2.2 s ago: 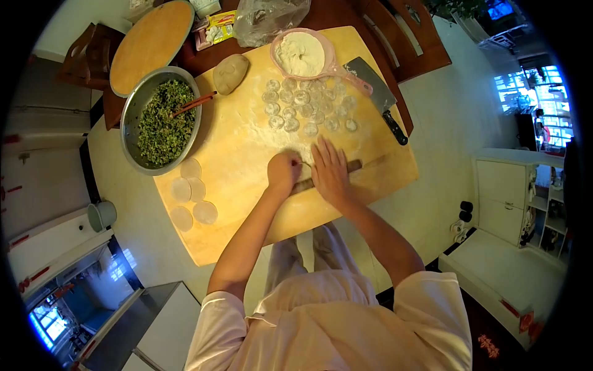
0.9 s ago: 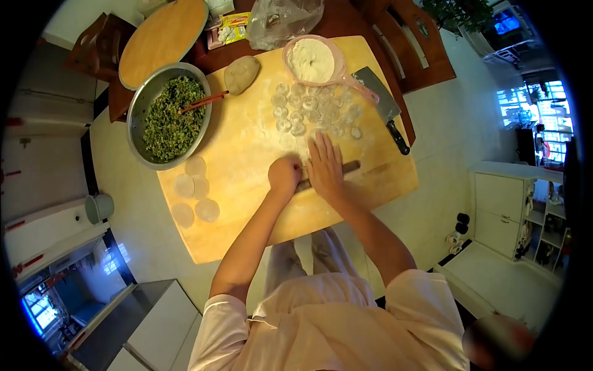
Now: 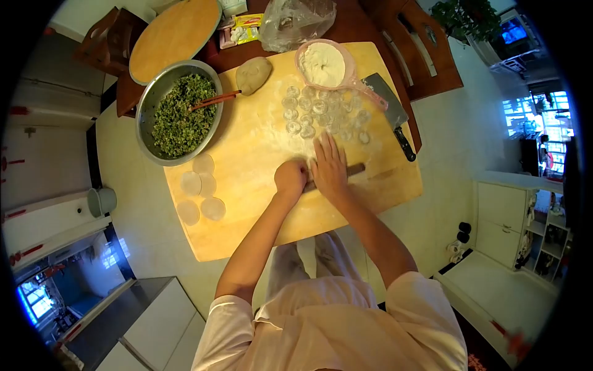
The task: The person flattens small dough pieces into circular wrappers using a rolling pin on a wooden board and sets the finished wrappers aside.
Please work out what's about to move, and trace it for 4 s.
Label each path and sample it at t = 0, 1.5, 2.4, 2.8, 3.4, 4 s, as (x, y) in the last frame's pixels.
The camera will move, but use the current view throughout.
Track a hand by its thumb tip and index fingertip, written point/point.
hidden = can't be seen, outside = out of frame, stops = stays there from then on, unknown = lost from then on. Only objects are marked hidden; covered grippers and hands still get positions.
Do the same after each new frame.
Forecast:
wooden rolling pin: (325, 179) (323, 191) (320, 177) (316, 172) (314, 171) (318, 182)
left hand: (304, 171)/(303, 173) (293, 173)/(294, 173) (290, 175)/(288, 177) (291, 176)/(292, 175) (290, 174)/(288, 172) (290, 170)/(289, 172)
right hand: (315, 163)/(318, 142) (316, 181)/(319, 161) (305, 160)/(304, 140) (298, 149)/(297, 128) (298, 154)/(299, 134) (303, 168)/(307, 146)

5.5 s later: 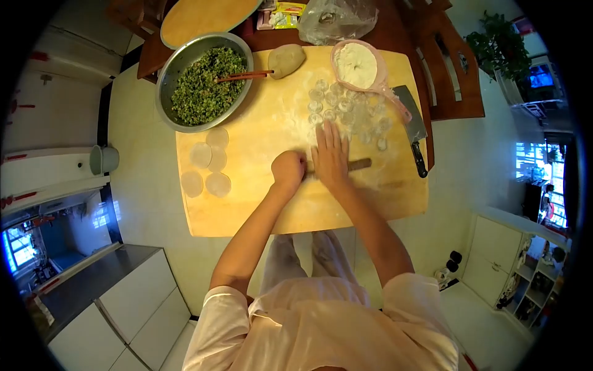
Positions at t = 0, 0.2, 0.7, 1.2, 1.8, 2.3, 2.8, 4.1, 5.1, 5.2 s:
wooden rolling pin: (330, 170) (331, 193) (330, 192) (329, 199) (362, 174) (372, 174) (356, 184) (348, 184) (346, 183) (346, 173)
dough wrapper piece: hidden (301, 173) (298, 176) (273, 194) (211, 206) stops
dough wrapper piece: hidden hidden hidden hidden hidden (353, 131) (339, 168) (331, 170) (328, 170) (330, 165)
left hand: (302, 162)/(301, 164) (290, 166)/(293, 168) (290, 172)/(289, 170) (268, 186)/(266, 189) (311, 130)/(314, 126) (347, 136)/(350, 133) (336, 168)/(332, 163) (330, 161)/(329, 162) (322, 167)/(323, 166) (326, 163)/(326, 162)
right hand: (316, 146)/(320, 127) (325, 189)/(328, 170) (324, 192)/(325, 173) (325, 209)/(324, 191) (361, 182)/(364, 167) (370, 183)/(371, 170) (349, 191)/(348, 176) (345, 173)/(350, 155) (343, 173)/(349, 154) (342, 151)/(349, 132)

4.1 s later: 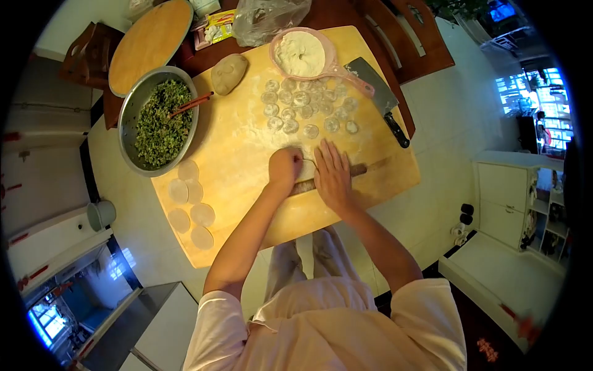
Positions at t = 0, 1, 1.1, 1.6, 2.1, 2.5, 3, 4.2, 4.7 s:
wooden rolling pin: (325, 180) (322, 180) (319, 169) (317, 167) (315, 162) (315, 166) (313, 160) (311, 186) (310, 188)
dough wrapper piece: (305, 170) (301, 171) (302, 166) (298, 166) (295, 167) (292, 167) hidden (284, 173) (279, 169)
left hand: (301, 162)/(300, 163) (294, 169)/(295, 169) (296, 165)/(297, 164) (297, 164)/(295, 164) (290, 162)/(289, 162) (286, 167)/(285, 166) (287, 161)/(287, 158) (276, 159)/(275, 161) (271, 160)/(272, 160)
right hand: (319, 170)/(319, 150) (317, 170)/(317, 150) (309, 149)/(310, 127) (305, 144)/(305, 122) (301, 137)/(299, 117) (301, 143)/(300, 122) (296, 137)/(296, 117) (305, 181)/(304, 161) (306, 182)/(304, 162)

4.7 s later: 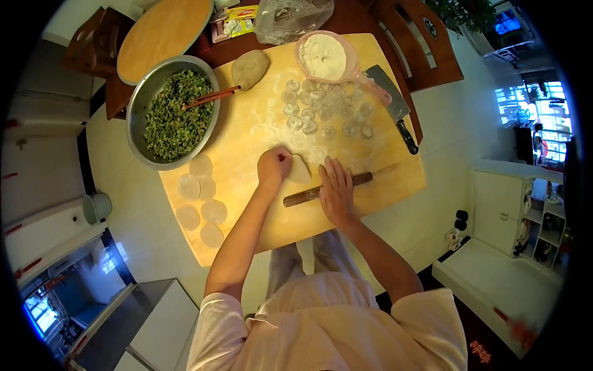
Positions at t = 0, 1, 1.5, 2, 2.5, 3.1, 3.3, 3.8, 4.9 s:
wooden rolling pin: (328, 188) (327, 190) (327, 191) (327, 191) (341, 178) (356, 178) (345, 166) (347, 172) (343, 176)
dough wrapper piece: (297, 169) (294, 174) (291, 175) (267, 168) (230, 164) stops
dough wrapper piece: (309, 127) (309, 127) (309, 127) (309, 127) (310, 125) (334, 166) hidden hidden (323, 163)
left hand: (290, 159)/(290, 160) (288, 168)/(287, 167) (280, 169)/(279, 167) (252, 168)/(253, 168) (311, 129)/(309, 122) (332, 163)/(333, 159) (331, 158)/(330, 158) (325, 160)/(325, 158) (322, 167)/(322, 165)
right hand: (324, 182)/(323, 163) (320, 192)/(321, 173) (318, 193)/(319, 174) (323, 203)/(320, 187) (347, 185)/(341, 173) (347, 167)/(351, 149) (341, 140)/(344, 122) (340, 152)/(343, 132) (336, 159)/(340, 139)

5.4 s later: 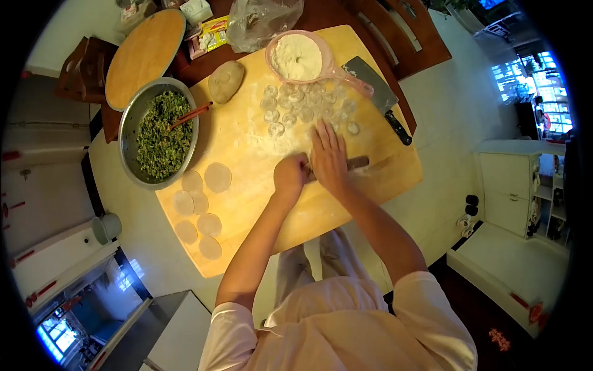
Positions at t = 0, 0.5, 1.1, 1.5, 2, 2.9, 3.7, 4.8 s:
wooden rolling pin: (328, 171) (326, 167) (326, 179) (325, 175) (324, 184) (321, 177) (319, 176) (312, 165)
left hand: (305, 168)/(304, 166) (301, 166)/(301, 163) (297, 163)/(296, 162) (296, 163)/(297, 162) (290, 163)/(290, 164) (290, 164)/(289, 165) (292, 171)/(290, 168) (286, 168)/(284, 162)
right hand: (315, 150)/(316, 129) (309, 140)/(313, 121) (313, 167)/(316, 146) (312, 159)/(313, 139) (314, 173)/(316, 152) (308, 160)/(308, 140) (303, 160)/(305, 139) (296, 146)/(292, 126)

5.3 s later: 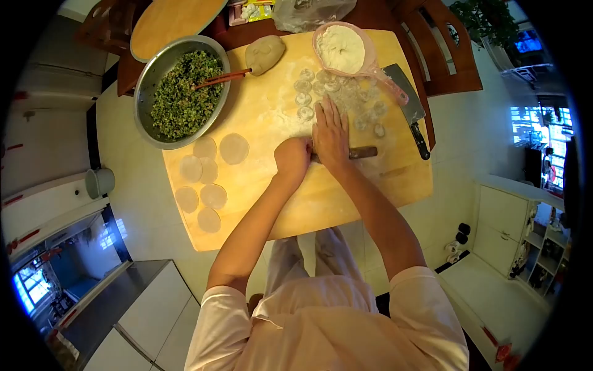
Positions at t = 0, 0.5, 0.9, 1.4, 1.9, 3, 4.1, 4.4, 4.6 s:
wooden rolling pin: (334, 155) (331, 163) (328, 160) (330, 167) (333, 190) (368, 177) (349, 165) (352, 174) (352, 169)
dough wrapper piece: hidden hidden hidden (303, 160) (243, 182) stops
dough wrapper piece: (341, 127) (341, 127) (341, 127) (341, 127) (341, 127) (344, 168) (337, 166) (336, 166) (335, 161)
left hand: (306, 148)/(304, 150) (307, 156)/(303, 153) (304, 156)/(301, 156) (298, 160)/(297, 161) (257, 186)/(262, 183) (342, 167)/(340, 163) (330, 159)/(329, 157) (331, 167)/(331, 166) (329, 157)/(330, 158)
right hand: (318, 124)/(321, 105) (318, 136)/(318, 117) (316, 131)/(316, 114) (317, 147)/(315, 128) (332, 198)/(327, 183) (357, 169)/(359, 149) (343, 137)/(346, 116) (347, 156)/(348, 136) (344, 149)/(348, 127)

